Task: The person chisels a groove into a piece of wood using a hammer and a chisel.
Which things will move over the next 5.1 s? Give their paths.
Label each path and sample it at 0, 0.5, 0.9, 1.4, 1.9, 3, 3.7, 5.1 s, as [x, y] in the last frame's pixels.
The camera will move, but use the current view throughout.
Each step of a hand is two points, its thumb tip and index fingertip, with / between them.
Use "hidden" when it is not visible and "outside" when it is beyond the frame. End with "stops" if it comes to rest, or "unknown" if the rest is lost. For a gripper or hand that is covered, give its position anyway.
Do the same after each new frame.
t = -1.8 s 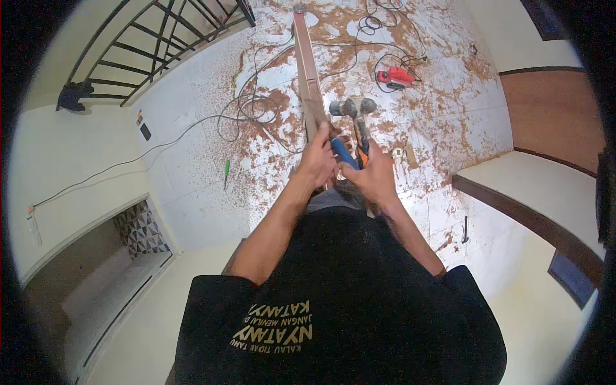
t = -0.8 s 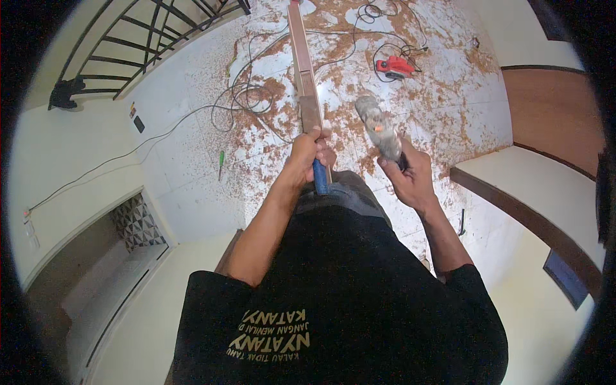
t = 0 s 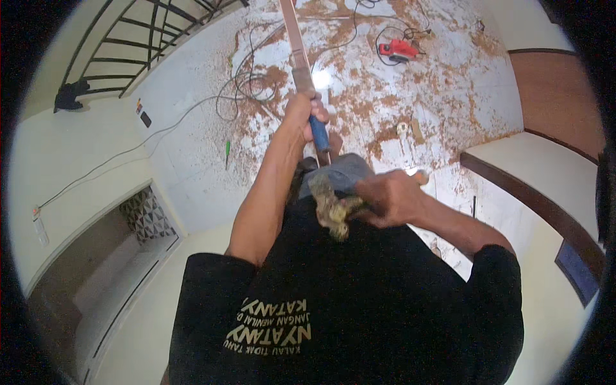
ball-peen hammer: [354, 202] [349, 193] [345, 189] [343, 185] [343, 186] [342, 204] [349, 192] [343, 179]
wide chisel with blue handle: [312, 110] [306, 114] [306, 118] [305, 118] [307, 118] [302, 113] [302, 122] [300, 113]
left hand: [315, 102]/[317, 106] [310, 94]/[309, 97] [311, 98]/[311, 102] [309, 97]/[311, 105] [309, 97]/[313, 104] [310, 93]/[309, 97] [307, 102]/[310, 107] [306, 94]/[303, 100]
right hand: [358, 215]/[367, 197] [352, 204]/[358, 185] [351, 201]/[359, 181] [354, 191]/[361, 174] [346, 198]/[352, 178] [347, 213]/[354, 186] [354, 205]/[366, 183] [350, 189]/[359, 170]

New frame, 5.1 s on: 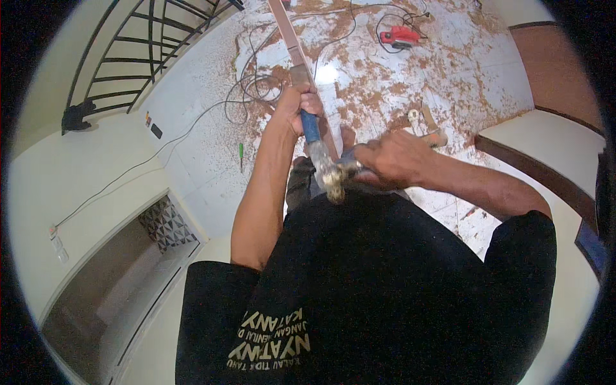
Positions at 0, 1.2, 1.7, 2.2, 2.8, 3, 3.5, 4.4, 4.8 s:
ball-peen hammer: [354, 167] [354, 162] [350, 160] [350, 178] [362, 163] [361, 183] [360, 167] [361, 186] [357, 157]
right hand: [362, 177]/[370, 157] [358, 185]/[352, 157] [354, 174]/[365, 155] [357, 188]/[353, 161] [363, 177]/[369, 152] [364, 184]/[369, 158] [364, 175]/[378, 160] [361, 188]/[367, 157] [365, 173]/[365, 156]

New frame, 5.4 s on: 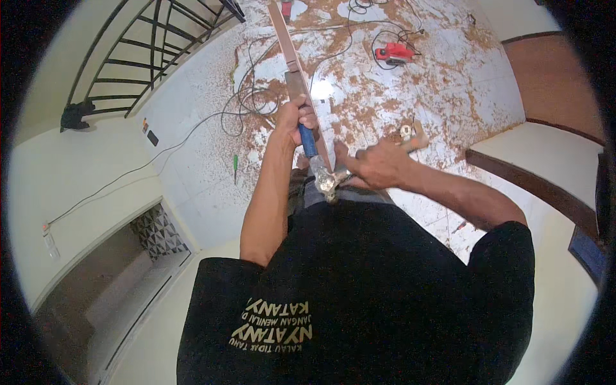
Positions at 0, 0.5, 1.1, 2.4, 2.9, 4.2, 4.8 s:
ball-peen hammer: [347, 172] [348, 170] [347, 158] [361, 165] [371, 166] [345, 162] [355, 174]
wide chisel with blue handle: [301, 115] [301, 113] [299, 103] [261, 99] [306, 117] [302, 100] [299, 101]
left hand: [305, 96]/[307, 104] [305, 92]/[305, 100] [304, 80]/[296, 86] [259, 76]/[267, 86] [304, 93]/[308, 103] [308, 80]/[298, 86] [305, 82]/[298, 85]
right hand: [351, 193]/[358, 175] [351, 183]/[354, 161] [351, 177]/[355, 153] [361, 178]/[365, 163] [374, 174]/[378, 163] [352, 180]/[346, 152] [361, 180]/[365, 156]

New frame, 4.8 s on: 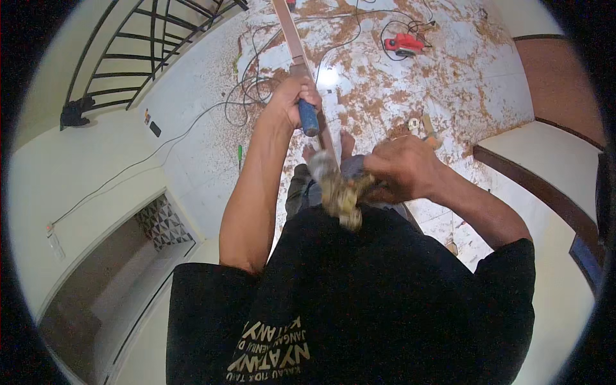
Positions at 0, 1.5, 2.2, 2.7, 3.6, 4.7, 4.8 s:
ball-peen hammer: [364, 183] [356, 160] [355, 163] [379, 157] [392, 141] [273, 139] [284, 140]
wide chisel with blue handle: [304, 99] [308, 96] [305, 97] [275, 100] [309, 134] [337, 113] [336, 111]
left hand: [310, 79]/[303, 82] [312, 76]/[306, 80] [311, 79]/[307, 85] [280, 76]/[282, 90] [303, 117]/[319, 136] [299, 113]/[289, 112] [307, 114]/[294, 111]
right hand: [369, 189]/[375, 164] [362, 180]/[360, 155] [361, 180]/[348, 148] [374, 166]/[374, 153] [385, 156]/[387, 149] [338, 133]/[338, 136] [341, 127]/[336, 133]

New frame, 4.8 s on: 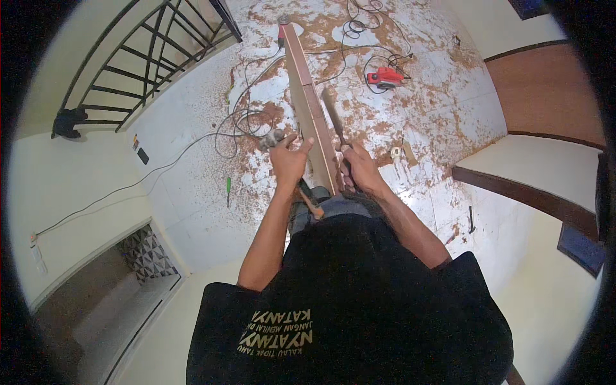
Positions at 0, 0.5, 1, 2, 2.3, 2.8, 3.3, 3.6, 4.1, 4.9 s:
ball-peen hammer: [288, 164] [307, 177] [312, 181] [322, 180] [320, 175] [323, 179] [320, 168] [317, 164] [308, 176] hidden
wide chisel with blue handle: [340, 135] [328, 134] [327, 139] [331, 133] [329, 133] [330, 133] [332, 137] [328, 131] [337, 160] [270, 154]
left hand: [311, 138]/[297, 137] [325, 162]/[313, 154] [326, 161]/[324, 155] [326, 158]/[330, 158] [320, 156]/[331, 157] [334, 151]/[339, 158] [332, 152]/[337, 156] [332, 153]/[337, 156] [330, 169]/[323, 165] [263, 143]/[279, 153]
right hand: [344, 149]/[339, 154] [331, 150]/[340, 149] [327, 150]/[329, 148] [327, 140]/[329, 134] [324, 143]/[327, 139] [330, 135]/[331, 132] [323, 148]/[329, 143] [320, 138]/[328, 138] [337, 173]/[343, 154] [296, 181]/[294, 156]

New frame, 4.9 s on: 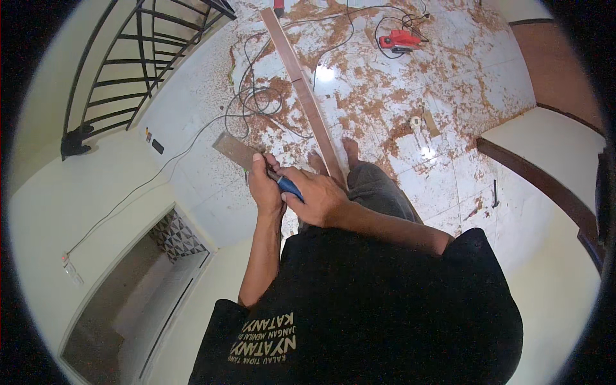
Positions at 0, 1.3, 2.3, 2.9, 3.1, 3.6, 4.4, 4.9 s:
ball-peen hammer: hidden [321, 182] [385, 132] [359, 197] [363, 221] [358, 218] [354, 206] [351, 209]
wide chisel with blue handle: [260, 167] [296, 164] [315, 131] [309, 126] [312, 130] [310, 131] [305, 122] [303, 116]
left hand: [253, 155]/[272, 161] [286, 143]/[304, 154] [311, 109]/[316, 110] [307, 104]/[308, 105] [309, 104]/[308, 107] [308, 105]/[308, 110] [302, 97]/[307, 98] [300, 94]/[305, 94]
right hand: [288, 197]/[284, 169] [321, 155]/[310, 168] [382, 157]/[383, 152] [363, 210]/[362, 196] [366, 212]/[364, 202] [363, 210]/[364, 195] [362, 213]/[355, 192] [358, 205]/[348, 171]

